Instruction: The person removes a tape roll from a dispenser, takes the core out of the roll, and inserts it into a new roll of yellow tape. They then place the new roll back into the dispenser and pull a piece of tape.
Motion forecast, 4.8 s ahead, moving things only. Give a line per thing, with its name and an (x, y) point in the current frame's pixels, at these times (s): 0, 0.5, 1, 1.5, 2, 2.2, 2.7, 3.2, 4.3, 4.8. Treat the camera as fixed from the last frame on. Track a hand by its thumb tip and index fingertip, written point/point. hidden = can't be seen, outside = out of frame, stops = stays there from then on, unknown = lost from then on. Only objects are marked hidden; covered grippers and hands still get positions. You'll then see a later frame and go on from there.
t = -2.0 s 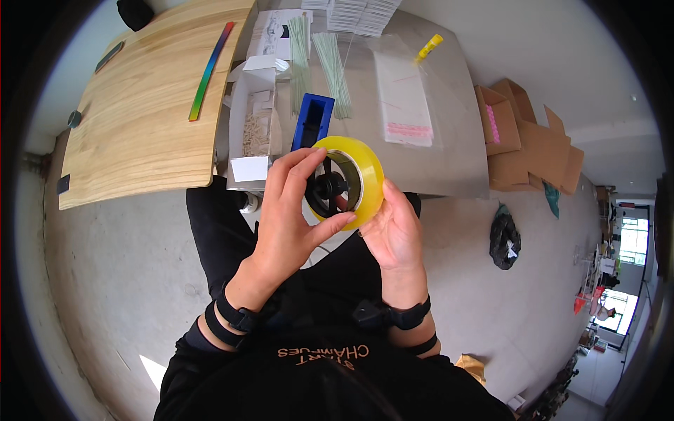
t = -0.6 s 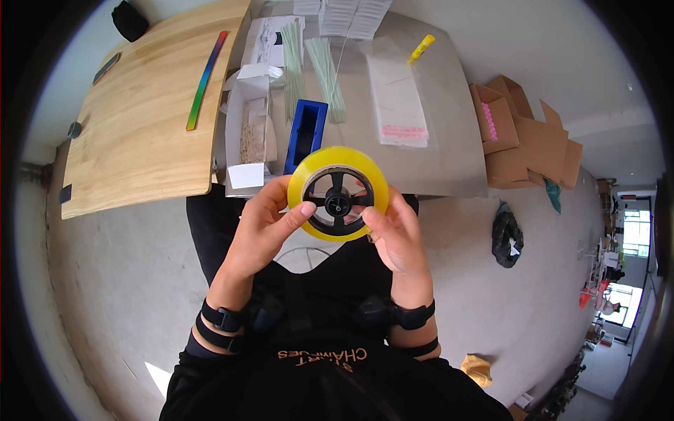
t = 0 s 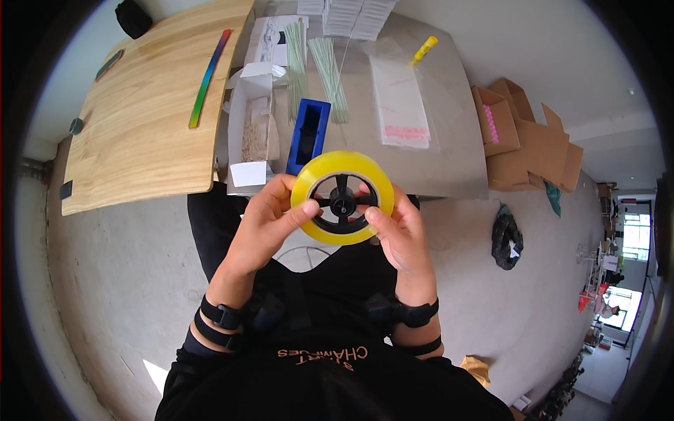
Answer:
yellow tape roll: (342, 198) (335, 205) (343, 177) (332, 189) (350, 180) (349, 186) (358, 168) (337, 164) (316, 134) (315, 132)
black plastic tape core: (342, 202) (335, 206) (343, 177) (333, 187) (353, 173) (351, 178) (352, 164) (333, 161) (310, 132) (311, 132)
left hand: (314, 202)/(311, 192) (307, 194)/(307, 180) (309, 200)/(312, 186) (306, 193)/(308, 187) (330, 211)/(314, 194) (320, 204)/(311, 200) (328, 210)/(325, 211) (316, 200)/(317, 203) (311, 196)/(309, 200) (310, 188)/(310, 193)
right hand: (369, 210)/(365, 182) (359, 205)/(359, 190) (370, 190)/(363, 179) (356, 193)/(347, 183) (380, 180)/(365, 184) (380, 183)/(366, 185) (376, 166)/(366, 161) (350, 149)/(344, 153) (309, 144)/(315, 139) (308, 139)/(317, 136)

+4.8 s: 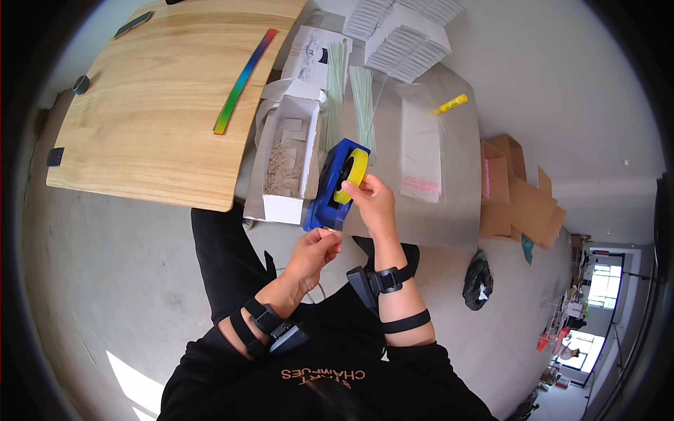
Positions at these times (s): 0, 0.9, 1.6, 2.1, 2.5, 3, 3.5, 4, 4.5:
left hand: (338, 232)/(336, 235) (321, 233)/(322, 234) (321, 233)/(323, 233) (309, 234)/(310, 234) (318, 235)/(318, 236) (335, 233)/(332, 236) (332, 236)/(329, 236) (319, 239)/(318, 240) (312, 240)/(313, 238)
right hand: (345, 182)/(350, 179) (351, 209)/(362, 196) (371, 167)/(376, 156) (340, 200)/(358, 174) (341, 180)/(347, 179) (349, 173)/(352, 174) (364, 189)/(363, 187) (363, 188)/(368, 178) (342, 186)/(349, 175)

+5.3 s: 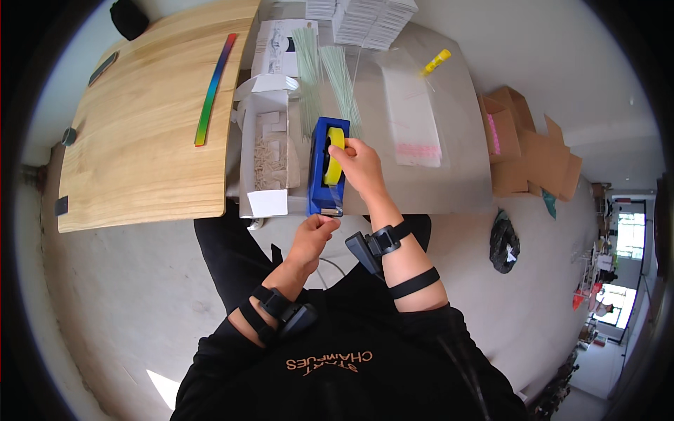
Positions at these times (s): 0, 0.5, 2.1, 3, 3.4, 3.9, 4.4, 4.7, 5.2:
right hand: (330, 147)/(340, 144) (334, 145)/(342, 144) (325, 164)/(335, 162) (334, 191)/(336, 187) (340, 199)/(341, 192) (336, 203)/(340, 192) (343, 208)/(341, 200) (342, 207)/(340, 199) (338, 208)/(339, 199)

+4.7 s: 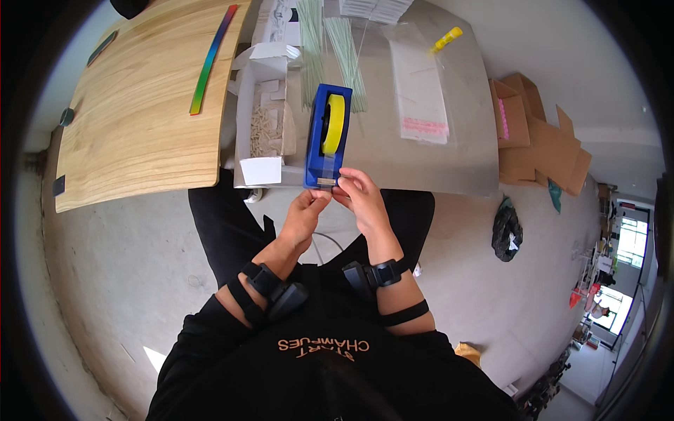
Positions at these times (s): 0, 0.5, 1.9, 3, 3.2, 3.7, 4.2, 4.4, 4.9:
yellow tape roll: (333, 124) (333, 124) (333, 124) (333, 124) (333, 124) (333, 124) (326, 126) (327, 124) (333, 99)
black plastic tape core: (325, 123) (325, 123) (325, 123) (325, 123) (325, 123) (325, 123) (330, 114) (331, 110) (336, 100)
blue tape dispenser: (327, 137) (327, 137) (327, 137) (327, 137) (327, 137) (327, 137) (322, 138) (323, 136) (334, 123)
left hand: (328, 195)/(329, 195) (326, 193)/(329, 192) (183, 237)/(186, 235) (163, 252)/(168, 247) (166, 255)/(171, 252) (269, 232)/(269, 207) (336, 196)/(292, 159) (336, 188)/(294, 159) (326, 176)/(298, 150)
right hand: (342, 179)/(341, 171) (337, 180)/(339, 171) (345, 191)/(346, 180) (356, 194)/(355, 186) (354, 192)/(353, 184) (354, 150)/(352, 146) (344, 172)/(335, 171) (343, 172)/(333, 171) (340, 159)/(321, 154)

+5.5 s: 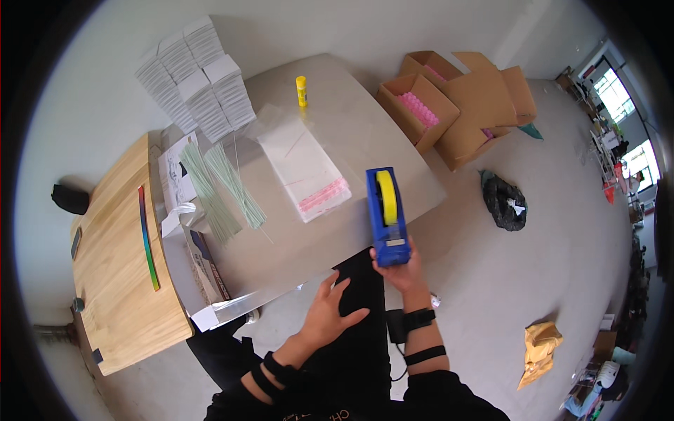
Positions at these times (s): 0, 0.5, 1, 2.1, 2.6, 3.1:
yellow tape roll: (388, 198) (417, 186) (417, 181) stops
black plastic tape core: (335, 209) (412, 189) (411, 183) stops
blue tape dispenser: (388, 216) (408, 201) (409, 193) stops
bundle of pale green sticks: (236, 186) (236, 186) (236, 186) (238, 182) (250, 179) (245, 182)
left hand: (362, 311)/(342, 279) (254, 335)/(259, 330) (203, 302)/(185, 300) (199, 342)/(196, 338) (210, 349)/(210, 358) (207, 348)/(207, 357)
right hand: (408, 235)/(383, 236) (429, 222)/(416, 222) (443, 242)/(431, 246) (264, 205)/(274, 185) (279, 201)/(283, 191) (274, 202)/(278, 193)

